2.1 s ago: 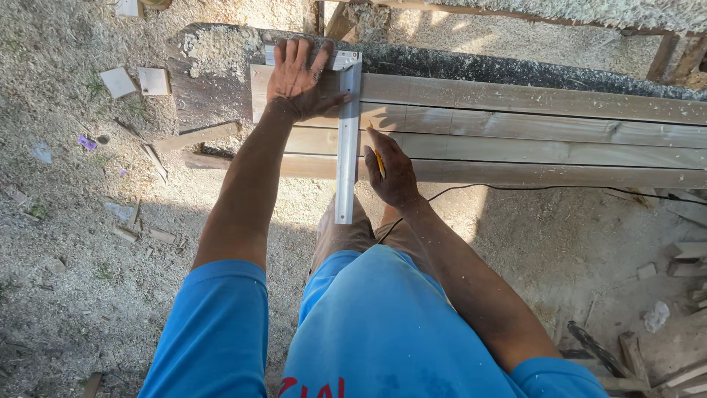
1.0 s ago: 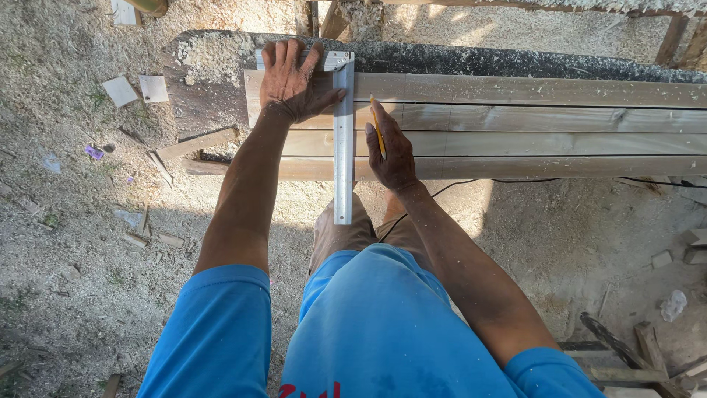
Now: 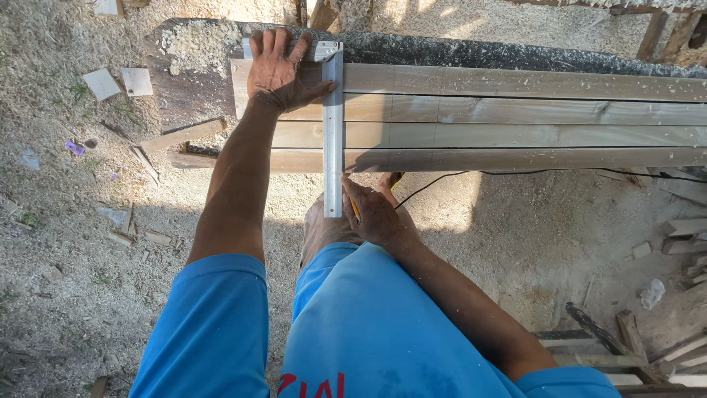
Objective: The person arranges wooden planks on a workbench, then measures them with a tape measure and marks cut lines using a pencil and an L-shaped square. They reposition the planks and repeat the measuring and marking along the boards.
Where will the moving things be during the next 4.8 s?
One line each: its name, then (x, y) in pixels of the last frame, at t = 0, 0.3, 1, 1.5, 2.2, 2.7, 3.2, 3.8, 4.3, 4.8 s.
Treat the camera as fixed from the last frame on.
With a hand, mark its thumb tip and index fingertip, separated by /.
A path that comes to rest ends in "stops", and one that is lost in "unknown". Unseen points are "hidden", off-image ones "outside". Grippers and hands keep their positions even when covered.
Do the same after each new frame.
silver L-shaped square: (333, 109) (333, 110) (468, 113) (476, 112) (471, 112) (469, 112) (473, 113) (496, 114) (628, 122) (670, 120)
yellow pencil: (353, 206) (368, 194) (487, 179) (515, 160) (519, 115) (504, 102) (479, 199) (525, 217) (614, 242) (657, 229)
left hand: (352, 87)/(317, 9) (352, 87)/(318, 8) (484, 91)/(470, 29) (493, 99)/(483, 27) (489, 99)/(476, 32) (488, 102)/(472, 33) (489, 104)/(478, 32) (515, 100)/(504, 39) (649, 105)/(655, 46) (689, 102)/(694, 55)
right hand: (338, 196)/(339, 172) (356, 185)/(357, 165) (482, 163)/(485, 145) (510, 148)/(513, 131) (513, 104)/(520, 78) (492, 84)/(496, 54) (467, 191)/(466, 169) (523, 214)/(524, 196) (611, 236)/(615, 223) (655, 224)/(653, 213)

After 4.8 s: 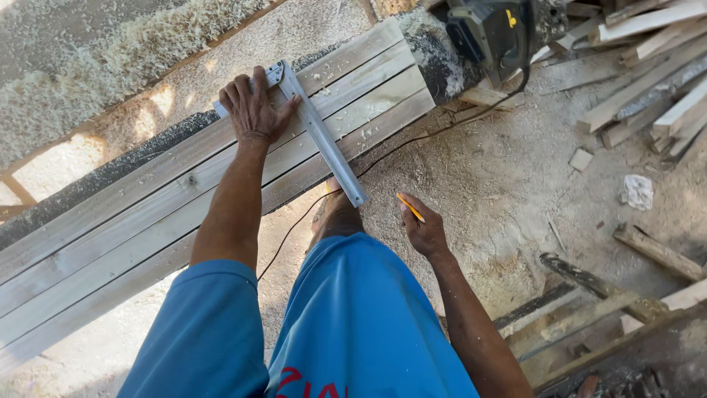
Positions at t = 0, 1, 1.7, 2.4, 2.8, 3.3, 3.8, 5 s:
silver L-shaped square: (310, 116) (301, 118) (304, 120) (303, 119) (342, 96) stops
yellow pencil: (411, 208) (324, 97) (348, 161) (400, 171) (406, 140) (392, 118) (359, 75) (421, 167)
left hand: (305, 94)/(260, 60) (298, 88)/(253, 64) (298, 94)/(254, 70) (297, 89)/(258, 67) (336, 73)/(299, 44) stops
right hand: (402, 205)/(400, 192) (309, 97)/(303, 71) (334, 163)/(322, 139) (389, 172)/(382, 155) (395, 142)/(391, 125) (384, 119)/(378, 100) (347, 72)/(340, 48) (413, 168)/(405, 153)

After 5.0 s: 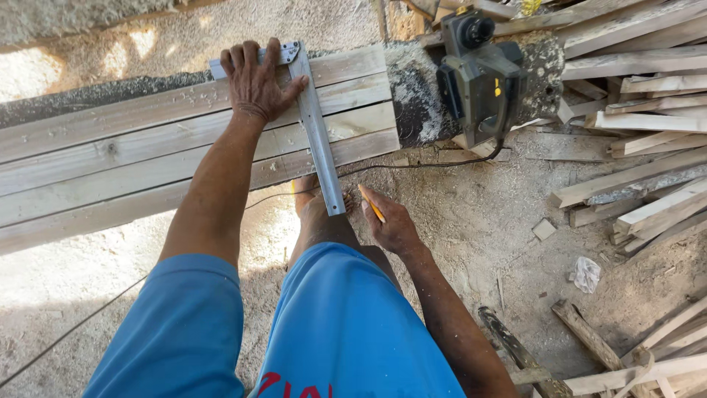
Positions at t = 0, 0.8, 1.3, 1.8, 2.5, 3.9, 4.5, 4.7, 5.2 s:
silver L-shaped square: (310, 107) (331, 102) (332, 103) (332, 105) (363, 97) (364, 95) (364, 96) (363, 94) (271, 143)
yellow pencil: (373, 206) (370, 113) (349, 94) (374, 197) (408, 177) (385, 84) (406, 204) (420, 185) (409, 117)
left hand: (311, 78)/(280, 41) (331, 76)/(297, 39) (333, 81)/(299, 40) (331, 82)/(299, 43) (359, 74)/(332, 33) (365, 71)/(332, 32) (362, 70)/(332, 35) (357, 56)/(329, 26) (239, 163)/(212, 169)
right hand: (364, 205)/(362, 185) (360, 106)/(359, 80) (333, 84)/(331, 61) (365, 196)/(361, 176) (399, 173)/(400, 154) (368, 75)/(365, 50) (396, 199)/(389, 183) (405, 180)/(402, 171) (392, 133)/(410, 95)

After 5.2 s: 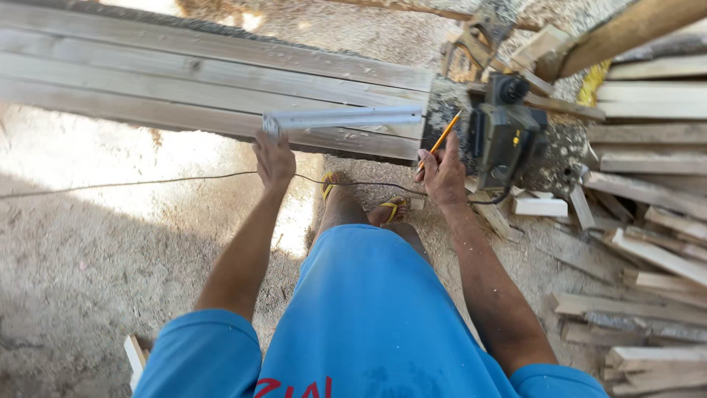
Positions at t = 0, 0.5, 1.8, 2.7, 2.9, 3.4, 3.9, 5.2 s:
silver L-shaped square: (320, 118) (280, 146) (429, 59) (457, 99) (464, 63) outside outside outside
yellow pencil: (440, 140) (375, 104) (438, 92) (452, 140) hidden hidden hidden (329, 20)
left hand: (288, 126)/(265, 122) (268, 181)/(246, 185) (386, 150)/(390, 132) (378, 155)/(379, 132) (345, 135)/(341, 118) (369, 116)/(360, 96) (372, 144)/(350, 96) (365, 147)/(341, 100)
right hand: (420, 148)/(447, 123) (362, 123)/(365, 93) (425, 122)/(408, 121) (430, 145)/(427, 146) (440, 93)/(439, 97) outside/(472, 5) (443, 21)/(435, 23) (316, 63)/(316, 56)

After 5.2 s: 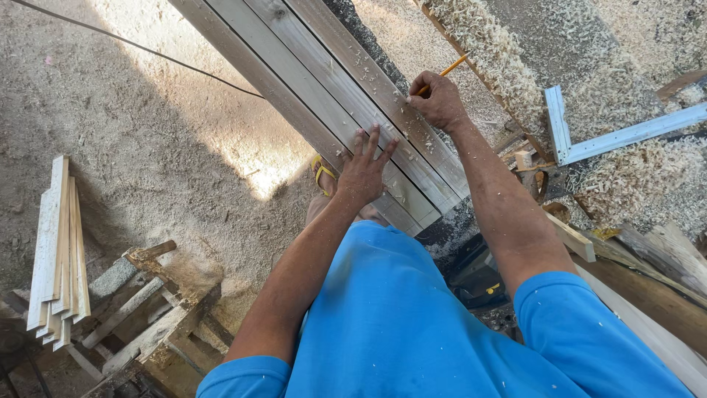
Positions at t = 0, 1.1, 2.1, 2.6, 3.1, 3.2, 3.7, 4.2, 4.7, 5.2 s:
yellow pencil: (444, 73) (509, 144) (563, 211) (526, 224) (517, 258) (510, 260) (414, 286) (357, 247) (338, 238) (347, 250)
brownish wooden plank: (300, 6) (300, 6) outside outside stops
pale wooden plank with dark knot: (271, 9) (271, 9) (271, 9) (271, 9) outside outside outside stops
left hand: (387, 187)/(399, 137) (432, 188)/(433, 139) (469, 190)/(471, 174) (445, 222)/(467, 205) (449, 216)/(449, 206) (450, 214)/(452, 203) (386, 146)/(434, 106) (313, 156)/(365, 112) (297, 141)/(356, 114) (299, 150)/(355, 120)
right hand: (402, 98)/(408, 92) (462, 153)/(470, 150) (520, 185)/(528, 187) (491, 190)/(497, 191) (488, 221)/(493, 225) (483, 224)/(489, 228) (427, 241)/(429, 247) (383, 209)/(383, 215) (370, 206)/(369, 211) (376, 217)/(378, 223)

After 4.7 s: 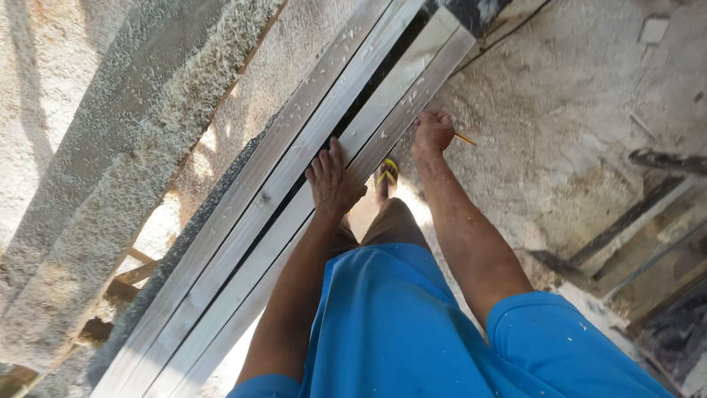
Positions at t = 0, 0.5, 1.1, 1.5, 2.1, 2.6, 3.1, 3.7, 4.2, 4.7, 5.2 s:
yellow pencil: (460, 137) (473, 125) (361, 59) (341, 82) (373, 42) (433, 60) (438, 68) (427, 82) (401, 115) (254, 180) (134, 268)
pale greenish wooden plank: (262, 252) (262, 252) (252, 258) (251, 268) (263, 257) stops
grey-brown wooden plank: (278, 266) (278, 266) (267, 272) (268, 282) (279, 271) stops
left hand: (362, 189)/(329, 135) (371, 187)/(335, 136) (357, 173)/(325, 128) (357, 186)/(328, 143) (360, 186)/(326, 144) (364, 187)/(328, 142) (362, 208)/(331, 156) (357, 214)/(328, 163) (355, 216)/(322, 164) (297, 267)/(237, 244) (217, 305)/(190, 304)
right hand: (421, 107)/(426, 107) (433, 97)/(439, 95) (364, 102)/(360, 96) (358, 122)/(351, 116) (390, 82)/(384, 76) (379, 41)/(386, 39) (404, 37)/(396, 41) (396, 57)/(392, 63) (356, 89)/(358, 89) (236, 196)/(237, 192) (151, 298)/(149, 292)

